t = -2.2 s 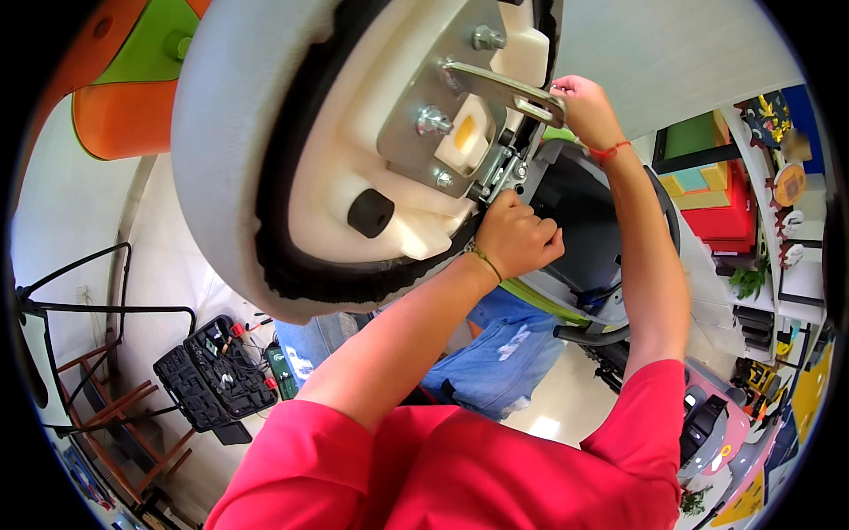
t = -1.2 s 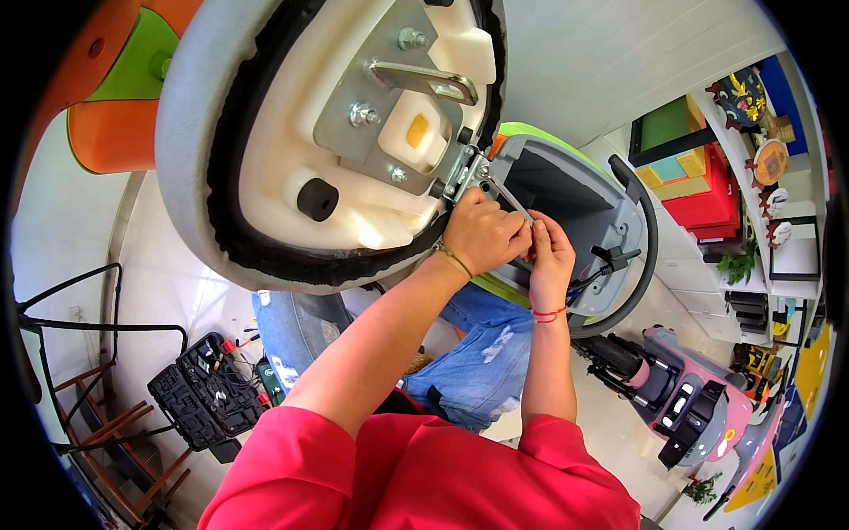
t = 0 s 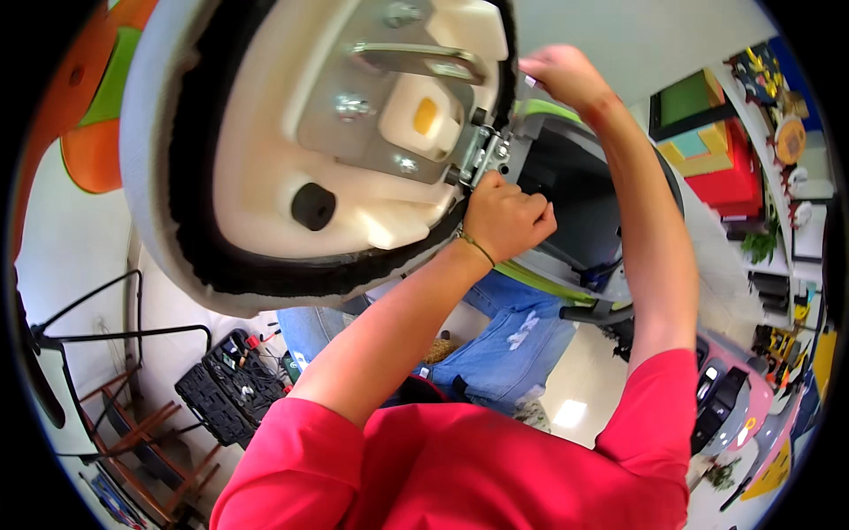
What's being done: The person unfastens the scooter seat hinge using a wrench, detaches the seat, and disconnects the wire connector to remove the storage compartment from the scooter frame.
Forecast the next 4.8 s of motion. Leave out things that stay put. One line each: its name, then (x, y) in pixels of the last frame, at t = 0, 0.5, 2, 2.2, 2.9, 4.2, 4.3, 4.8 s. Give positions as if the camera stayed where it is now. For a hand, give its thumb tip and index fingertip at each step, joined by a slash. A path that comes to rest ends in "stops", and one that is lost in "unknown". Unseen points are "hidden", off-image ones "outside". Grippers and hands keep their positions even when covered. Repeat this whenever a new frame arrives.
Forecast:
silver wrench: (523, 103) (541, 151) (519, 181) (517, 178) (511, 112) (513, 178) (513, 177) (543, 153)
right hand: (521, 62)/(539, 81) (587, 156)/(571, 154) (551, 208)/(540, 210) (549, 208)/(539, 211) (517, 65)/(524, 80) (536, 210)/(526, 203) (536, 209)/(528, 203) (571, 135)/(567, 140)

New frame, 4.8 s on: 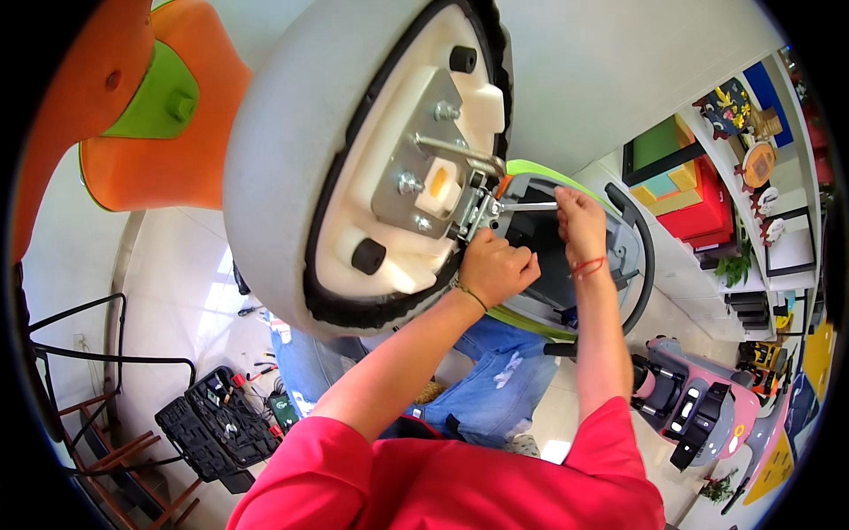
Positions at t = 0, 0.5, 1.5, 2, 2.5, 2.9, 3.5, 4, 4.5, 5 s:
silver wrench: (532, 207) (502, 170) (524, 236) (511, 231) (519, 236) (525, 210) (490, 173) (532, 217) (539, 268) (492, 309)
left hand: (532, 256)/(516, 268) (528, 259)/(512, 270) (530, 256)/(515, 265) (531, 255)/(516, 263) (529, 259)/(516, 268) (525, 258)/(509, 270) (520, 254)/(505, 266) (524, 251)/(508, 263) (524, 255)/(508, 257) (493, 343)/(486, 344)
right hand: (558, 190)/(554, 195) (511, 134)/(511, 142) (541, 256)/(529, 254) (534, 254)/(522, 253) (563, 229)/(545, 230) (575, 173)/(571, 174) (498, 93)/(485, 107) (583, 185)/(574, 171) (582, 250)/(570, 239) (490, 331)/(475, 330)

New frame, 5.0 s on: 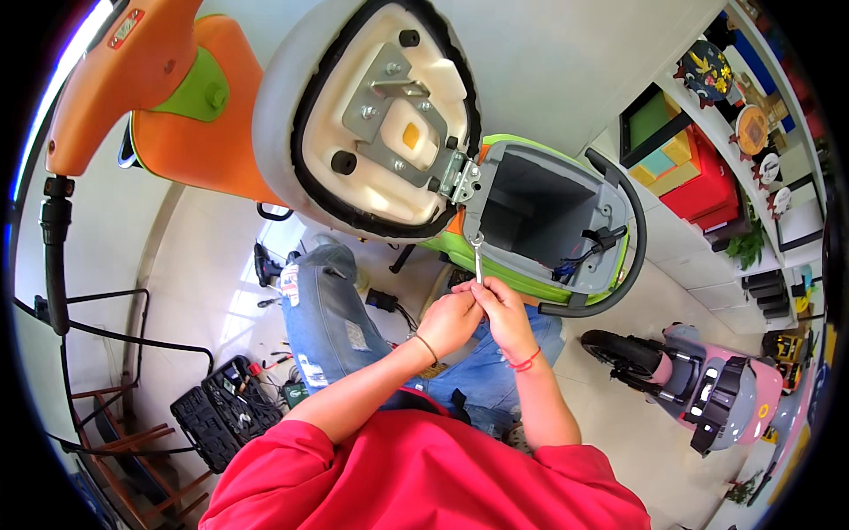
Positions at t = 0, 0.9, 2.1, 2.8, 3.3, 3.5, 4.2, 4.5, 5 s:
silver wrench: (479, 264) (496, 200) (492, 138) (496, 199) (494, 192) (496, 190) (503, 183) (493, 188) (484, 200)
grey scooter seat: (369, 119) (369, 119) (369, 119) (369, 119) (373, 112) (462, 122) (384, 119) stops
left hand: (484, 300)/(479, 305) (318, 285)/(311, 299) (318, 298)/(313, 291) (329, 273)/(315, 260) (368, 196)/(277, 80) (473, 237)/(355, 63) (381, 197)/(283, 79) (377, 200)/(283, 81) (361, 190)/(270, 79)
right hand: (477, 283)/(465, 286) (505, 217)/(507, 210) (505, 144)/(508, 129) (502, 213)/(506, 220) (502, 209)/(507, 212) (517, 177)/(521, 169) (519, 196)/(525, 195) (504, 207)/(508, 206) (500, 211)/(490, 227)

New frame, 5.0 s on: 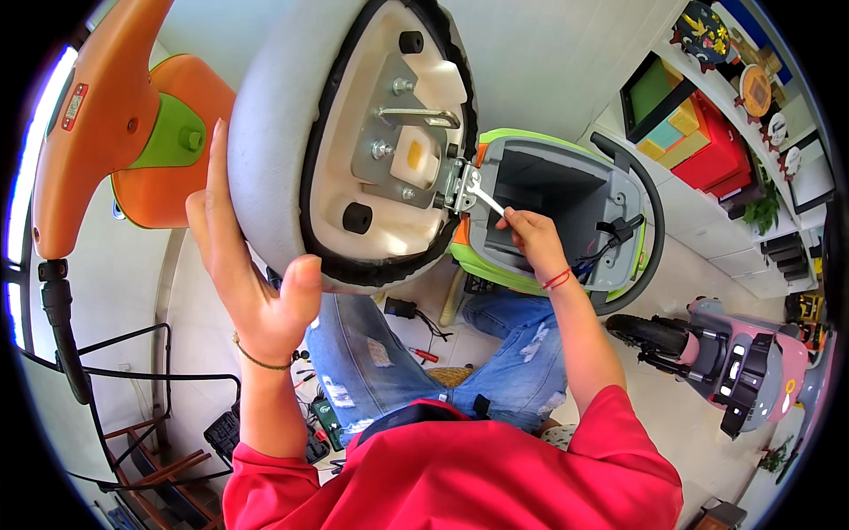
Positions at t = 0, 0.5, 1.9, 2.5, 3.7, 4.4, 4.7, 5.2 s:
silver wrench: (490, 201) (492, 198) (494, 197) (495, 181) (499, 236) (495, 209) (499, 207) (488, 200)
grey scooter seat: (356, 143) (356, 146) (371, 134) (366, 132) (376, 130) stops
left hand: (326, 257)/(220, 131) (326, 265)/(217, 133) (317, 265)/(207, 138) (283, 266)/(207, 149) (334, 276)/(209, 137) (337, 263)/(216, 135) stops
right hand: (508, 211)/(499, 228) (510, 211)/(500, 232) (511, 211)/(508, 209) (509, 171)/(517, 179) (527, 200)/(516, 205) (515, 234)/(509, 216) (506, 225)/(501, 221) (502, 218)/(500, 218)

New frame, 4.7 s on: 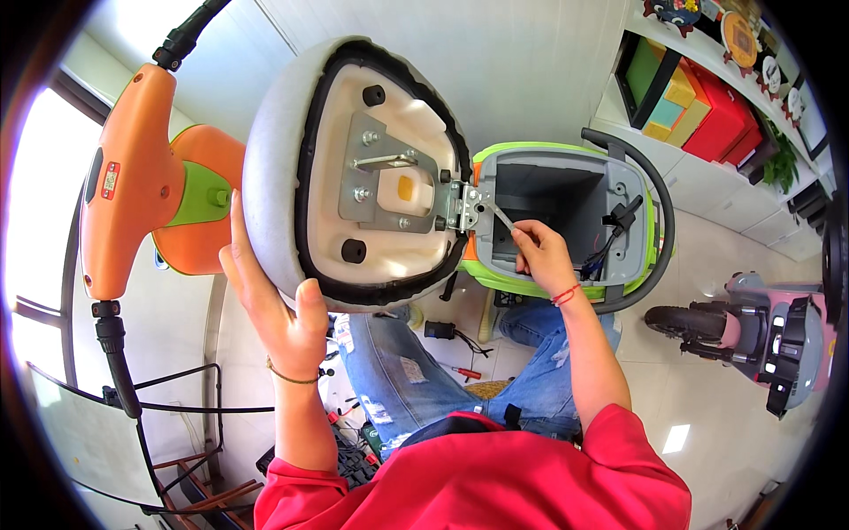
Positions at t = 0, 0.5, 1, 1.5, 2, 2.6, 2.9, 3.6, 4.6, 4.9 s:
silver wrench: (505, 220) (494, 215) (492, 209) (497, 183) (508, 152) (499, 211) (495, 203) (515, 197) (499, 209) (519, 188)
grey scooter seat: (354, 178) (354, 176) (350, 177) (334, 168) (336, 169) (325, 188) (307, 188) stops
left hand: (320, 281)/(236, 199) (323, 282)/(235, 199) (326, 283)/(236, 200) (345, 288)/(239, 198) (363, 291)/(244, 202) (356, 282)/(246, 198) (358, 282)/(241, 198) (368, 281)/(249, 192) (368, 281)/(251, 191) (368, 285)/(256, 190)
right hand: (514, 236)/(510, 233) (509, 230)/(509, 230) (507, 222)/(502, 227) (509, 186)/(523, 174) (522, 154)/(533, 150) (510, 228)/(517, 232) (508, 215)/(516, 216) (529, 205)/(539, 207) (507, 223)/(506, 234) (527, 193)/(533, 194)

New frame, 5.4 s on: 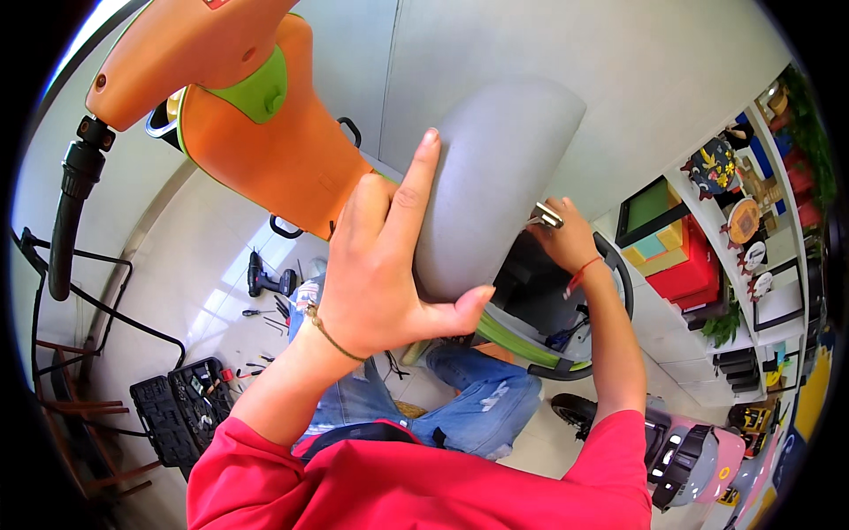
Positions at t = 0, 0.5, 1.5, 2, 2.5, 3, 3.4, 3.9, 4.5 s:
silver wrench: (533, 221) (518, 256) (500, 265) (493, 262) (501, 256) (512, 227) (520, 213) (506, 265) (500, 261)
grey scooter seat: (491, 183) (480, 181) (488, 184) (488, 184) (452, 171) (464, 171) (471, 176) (479, 177) (480, 181)
left hand: (478, 288)/(426, 138) (469, 288)/(415, 139) (466, 283)/(410, 139) (466, 280)/(412, 140) (451, 279)/(388, 135) (454, 280)/(391, 134) (454, 276)/(396, 136) (460, 274)/(406, 135) (462, 277)/(406, 137)
right hand: (537, 228)/(540, 221) (530, 265)/(536, 267) (501, 281)/(503, 284) (491, 272)/(489, 278) (510, 278)/(519, 281) (531, 219)/(538, 212) (537, 221)/(543, 222) (513, 282)/(503, 291) (508, 281)/(498, 292)

